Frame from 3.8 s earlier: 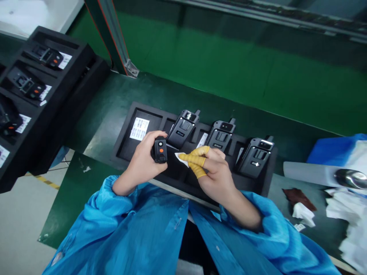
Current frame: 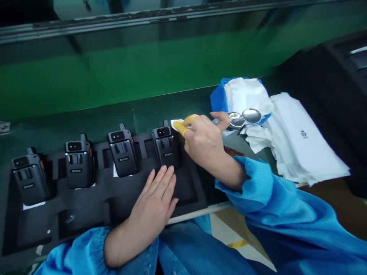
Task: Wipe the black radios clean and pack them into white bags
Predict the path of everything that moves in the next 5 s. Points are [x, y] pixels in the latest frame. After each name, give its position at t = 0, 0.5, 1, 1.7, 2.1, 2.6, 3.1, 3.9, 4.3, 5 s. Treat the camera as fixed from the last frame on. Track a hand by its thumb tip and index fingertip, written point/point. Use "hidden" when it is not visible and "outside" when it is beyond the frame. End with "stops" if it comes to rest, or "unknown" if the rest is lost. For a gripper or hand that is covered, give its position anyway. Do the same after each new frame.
small folded white wipe: [176, 124] [161, 131] [180, 124] [186, 136] [169, 151] [172, 150] [235, 116] [147, 122] [115, 131] [116, 136]
left hand: [171, 194]/[177, 176] [171, 194]/[177, 177] [171, 195]/[176, 177] [172, 195]/[176, 177] [173, 195]/[175, 176] [173, 195]/[175, 176] [173, 195]/[175, 177] [141, 195]/[141, 176] [143, 195]/[144, 177] [143, 196]/[144, 178]
right hand: [185, 128]/[180, 137] [173, 132]/[170, 139] [190, 129]/[186, 139] [200, 145]/[190, 149] [178, 159]/[176, 163] [183, 158]/[181, 167] [244, 127]/[234, 125] [158, 127]/[147, 124] [126, 134]/[125, 140] [127, 138]/[128, 144]

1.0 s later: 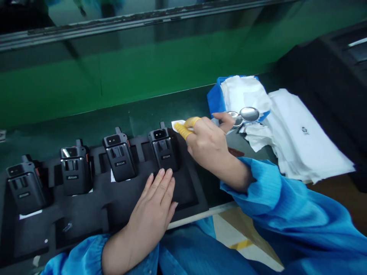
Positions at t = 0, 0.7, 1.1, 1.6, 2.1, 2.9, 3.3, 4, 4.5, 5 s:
small folded white wipe: [177, 125] [184, 138] [167, 153] [170, 153] [232, 116] [142, 125] [111, 135] [113, 140] [110, 137] [129, 135]
left hand: [170, 198]/[175, 179] [172, 198]/[175, 179] [172, 198]/[174, 178] [173, 198]/[174, 179] [172, 198]/[174, 179] [140, 200]/[139, 180] [142, 200]/[142, 181] stops
right hand: [187, 130]/[184, 140] [197, 146]/[188, 150] [176, 161]/[174, 165] [181, 160]/[180, 169] [242, 127]/[232, 125] [154, 130]/[143, 127] [122, 138]/[122, 144] [123, 142]/[125, 147] [119, 141]/[120, 147] [138, 138]/[141, 147]

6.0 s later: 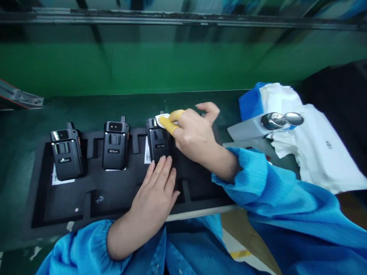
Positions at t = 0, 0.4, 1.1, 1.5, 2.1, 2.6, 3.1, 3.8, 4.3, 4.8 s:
small folded white wipe: [161, 119] [174, 124] [156, 145] [158, 145] [167, 144] [280, 118] [258, 113] [174, 140] [129, 118] [113, 129]
left hand: [174, 186]/[175, 170] [174, 185]/[174, 169] [174, 186]/[175, 168] [174, 186]/[174, 169] [173, 186]/[173, 167] [168, 209]/[160, 198] [173, 213]/[169, 205] [178, 194]/[169, 169] [132, 186]/[122, 167] [133, 186]/[128, 167]
right hand: [174, 123]/[169, 130] [184, 133]/[178, 138] [168, 151]/[167, 156] [170, 154]/[166, 157] [174, 153]/[170, 159] [287, 122]/[289, 122] [268, 128]/[256, 117] [182, 147]/[177, 149] [139, 121]/[131, 121] [120, 128]/[125, 135]

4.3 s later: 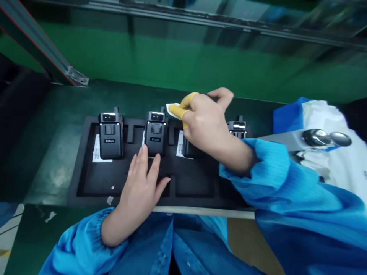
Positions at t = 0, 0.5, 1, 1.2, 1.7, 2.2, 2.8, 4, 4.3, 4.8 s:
small folded white wipe: [171, 109] [152, 117] [153, 111] [169, 115] [160, 116] [154, 137] [148, 136] [104, 113] [116, 117] [114, 114]
left hand: [163, 174]/[157, 155] [165, 174]/[162, 156] [165, 174]/[162, 156] [165, 174]/[162, 156] [165, 174]/[163, 156] [165, 175]/[164, 160] [164, 175]/[164, 160] [124, 172]/[121, 158] stops
right hand: [183, 113]/[172, 113] [161, 117]/[159, 126] [164, 114]/[159, 121] [177, 119]/[172, 123] [169, 119]/[162, 123] [164, 141]/[158, 145] [159, 140]/[157, 145] [110, 109]/[113, 118] [123, 115]/[126, 125] [119, 114]/[124, 122]

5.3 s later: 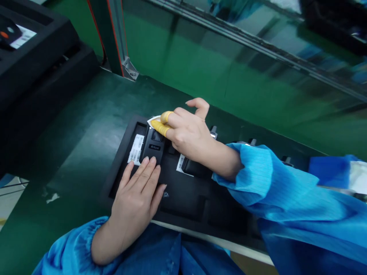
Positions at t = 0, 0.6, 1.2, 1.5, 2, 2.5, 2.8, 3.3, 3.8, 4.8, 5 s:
small folded white wipe: [153, 121] [166, 113] [175, 126] [154, 142] [152, 144] [163, 150] [241, 158] outside [346, 227] outside [343, 182]
left hand: [160, 183]/[161, 168] [160, 183]/[160, 169] [160, 184]/[162, 168] [160, 184]/[161, 170] [159, 184]/[159, 170] [158, 183]/[160, 169] [157, 183]/[159, 169] [181, 206]/[215, 207] [240, 244]/[259, 241] [282, 247]/[279, 219] [278, 246]/[277, 219]
right hand: [163, 121]/[156, 132] [180, 116]/[171, 123] [187, 129]/[179, 135] [166, 148]/[160, 151] [164, 150]/[159, 153] [174, 156]/[170, 159] [260, 174]/[234, 164] outside [363, 246]/[338, 224] outside outside/[331, 185]

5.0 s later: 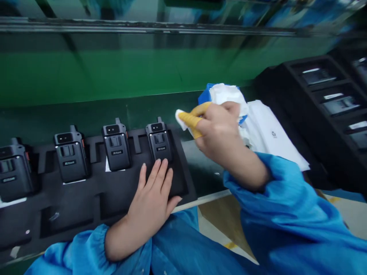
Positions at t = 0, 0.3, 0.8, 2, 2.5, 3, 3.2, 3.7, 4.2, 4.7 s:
small folded white wipe: [180, 118] [151, 124] [160, 125] [163, 121] [166, 125] [218, 116] [220, 115] [162, 148] [157, 124] [206, 110]
left hand: [176, 192]/[172, 170] [178, 193]/[173, 172] [179, 193]/[173, 175] [179, 193]/[174, 177] stops
right hand: [192, 121]/[182, 123] [159, 126]/[156, 135] [168, 127]/[165, 135] [172, 124]/[169, 130] [176, 131]/[173, 141] [229, 123]/[225, 132] [226, 124]/[218, 126] [172, 153]/[170, 157] [169, 128]/[164, 135] [214, 121]/[204, 126]

